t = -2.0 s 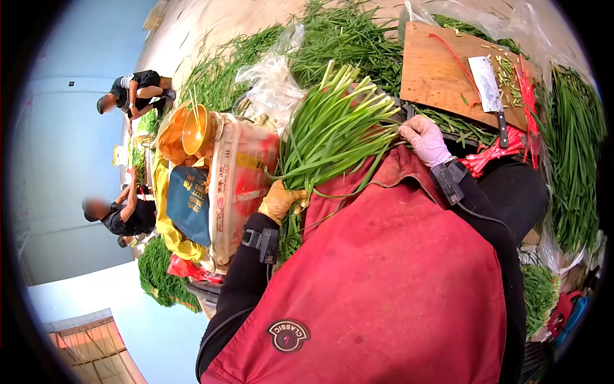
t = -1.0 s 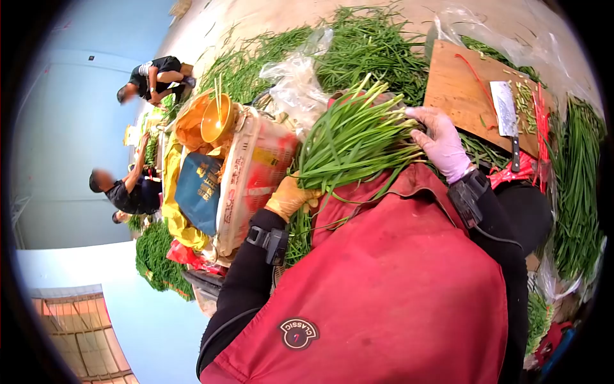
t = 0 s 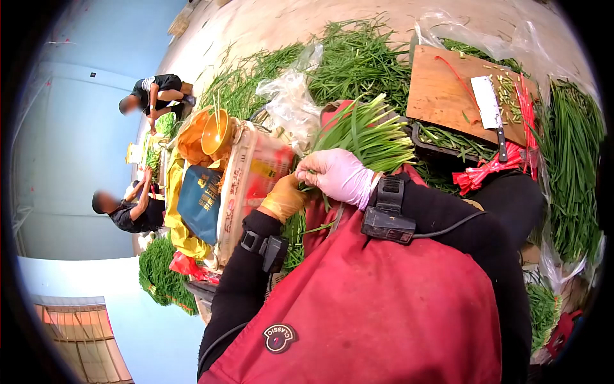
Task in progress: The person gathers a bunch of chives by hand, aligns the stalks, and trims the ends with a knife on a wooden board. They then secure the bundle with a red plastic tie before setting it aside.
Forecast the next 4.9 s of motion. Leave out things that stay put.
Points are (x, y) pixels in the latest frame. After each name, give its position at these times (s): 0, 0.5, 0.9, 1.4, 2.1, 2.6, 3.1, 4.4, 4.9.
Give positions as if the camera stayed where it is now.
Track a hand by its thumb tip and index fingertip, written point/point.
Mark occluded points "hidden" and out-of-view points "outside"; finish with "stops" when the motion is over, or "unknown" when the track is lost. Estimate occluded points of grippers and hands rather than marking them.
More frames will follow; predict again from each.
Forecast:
bunch of green chives: (361, 137) (351, 152) (353, 153) (351, 136) (350, 156) (350, 161) (343, 160) (345, 165) (356, 151)
left hand: (316, 192)/(315, 185) (307, 194)/(309, 183) (306, 195)/(308, 184) (294, 139)/(296, 130) (290, 204)/(322, 185) (298, 202)/(328, 188) (301, 207)/(328, 188) (282, 116)/(286, 119) (362, 144)/(352, 110)
right hand: (302, 179)/(301, 176) (419, 130)/(411, 125) (404, 131)/(403, 130) (424, 142)/(417, 139) (446, 113)/(436, 116) (399, 115)/(392, 115) (364, 112)/(372, 113) (389, 100)/(376, 106) (367, 97)/(358, 90)

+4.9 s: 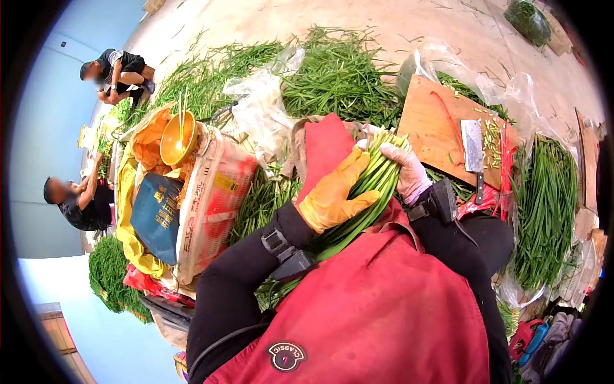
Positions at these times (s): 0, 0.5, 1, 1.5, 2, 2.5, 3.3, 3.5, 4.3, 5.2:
bunch of green chives: (363, 204) (371, 223) (382, 220) (382, 220) (381, 218) (379, 220) (397, 218) (398, 214) (391, 212) (390, 214)
left hand: (373, 199)/(365, 156) (398, 177)/(405, 157) (396, 159)/(396, 159) (398, 168)/(400, 153) (391, 154)/(393, 150) (401, 170)/(401, 168) (404, 241)/(418, 217) (399, 242)/(411, 221) (389, 231)/(404, 215) (381, 232)/(403, 212)
right hand: (385, 146)/(370, 131) (409, 182)/(396, 154) (407, 183)/(401, 161) (407, 182)/(402, 160) (406, 181)/(397, 155) (410, 184)/(399, 148) (422, 181)/(417, 158) (426, 170)/(427, 160) (412, 184)/(411, 165) (441, 153)/(434, 158)

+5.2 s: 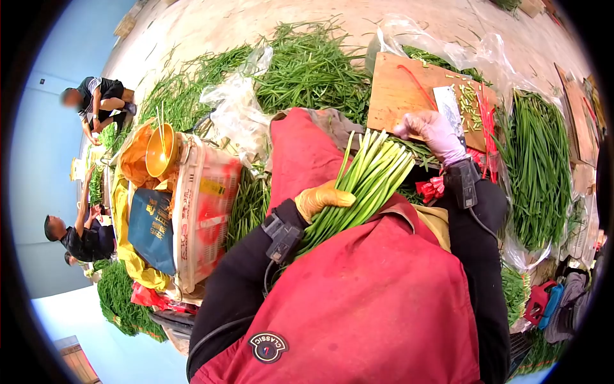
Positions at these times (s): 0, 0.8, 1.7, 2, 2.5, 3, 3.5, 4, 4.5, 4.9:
left hand: (352, 202)/(377, 182) (370, 218)/(378, 192) (363, 210)/(375, 189) (358, 215)/(373, 190) (360, 210)/(371, 189) (359, 215)/(369, 190) (362, 214)/(372, 193) (364, 215)/(373, 188) (361, 211)/(372, 190) (348, 202)/(362, 189)
right hand: (407, 117)/(401, 124) (386, 170)/(382, 165) (419, 145)/(401, 119) (423, 134)/(416, 123) (416, 183)/(406, 161) (435, 162)/(430, 164) (428, 156)/(426, 156) (392, 180)/(391, 177) (387, 169)/(385, 170) (419, 155)/(411, 160)

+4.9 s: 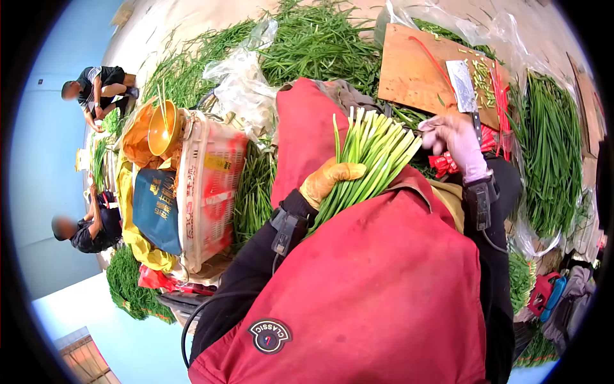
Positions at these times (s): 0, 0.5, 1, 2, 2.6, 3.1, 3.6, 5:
bunch of green chives: (365, 161) (379, 175) (363, 177) (436, 142) (502, 247) (584, 230) (554, 123) (434, 21)
left hand: (361, 172)/(375, 159) (385, 160)/(400, 168) (364, 149)/(370, 138) (281, 157)/(283, 139) (440, 128)/(463, 108) (433, 113)/(425, 42) (484, 136)/(482, 61) (424, 40)/(436, 20)
right hand: (435, 125)/(426, 131) (419, 128)/(368, 99) (441, 103)/(435, 87) (554, 133)/(556, 114) (578, 189)/(590, 165) (557, 136)/(564, 121) (518, 77)/(528, 64) (454, 96)/(457, 92)

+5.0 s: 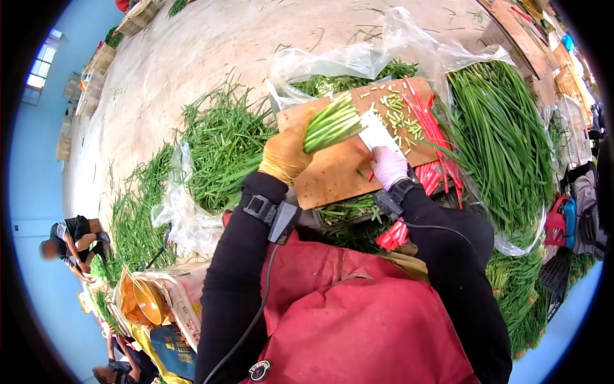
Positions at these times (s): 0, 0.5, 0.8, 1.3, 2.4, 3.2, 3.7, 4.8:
bunch of green chives: (302, 142) (299, 155) (295, 158) (294, 151) (296, 153) (295, 147) stops
bunch of green chives: hidden hidden hidden hidden (486, 124) (502, 149) (494, 155) (554, 228)
left hand: (310, 145)/(312, 111) (344, 164)/(334, 113) (345, 161)/(331, 113) (348, 162)/(331, 115) (346, 158)/(330, 110) (483, 91)/(456, 59) (455, 76)/(453, 85) (549, 148)/(569, 146)
right hand: (374, 163)/(376, 154) (358, 172)/(358, 171) (361, 173)/(360, 176) (459, 90)/(471, 70) (474, 73)/(470, 52) (490, 98)/(485, 84) (482, 110)/(479, 98) (568, 181)/(579, 157)

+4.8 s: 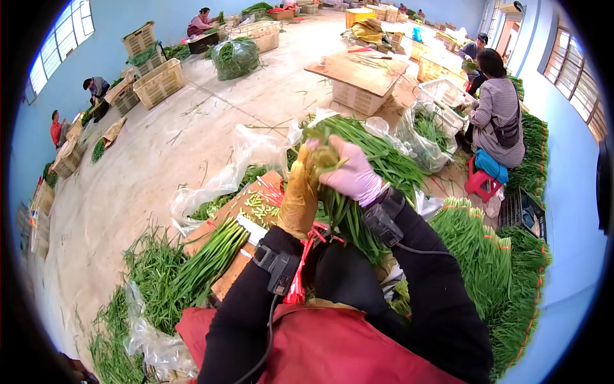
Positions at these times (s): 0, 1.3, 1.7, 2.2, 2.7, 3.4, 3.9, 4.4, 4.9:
bunch of green chives: (347, 202) (243, 360) (240, 350) (242, 331) (217, 339) (233, 349) (210, 359) (160, 350) (172, 356)
left hand: (296, 166)/(315, 147) (155, 300)/(173, 275) (201, 373)/(227, 347) outside/(261, 353) outside/(199, 355) outside/(216, 379) outside (108, 355)/(108, 348) (124, 356)/(125, 347)
right hand: (319, 169)/(312, 148) (315, 342)/(249, 318) (257, 269)/(241, 240) (242, 258)/(234, 236) (239, 294)/(222, 280) (255, 303)/(247, 301) (257, 309)/(240, 311) (269, 300)/(270, 302) (234, 371)/(167, 322)

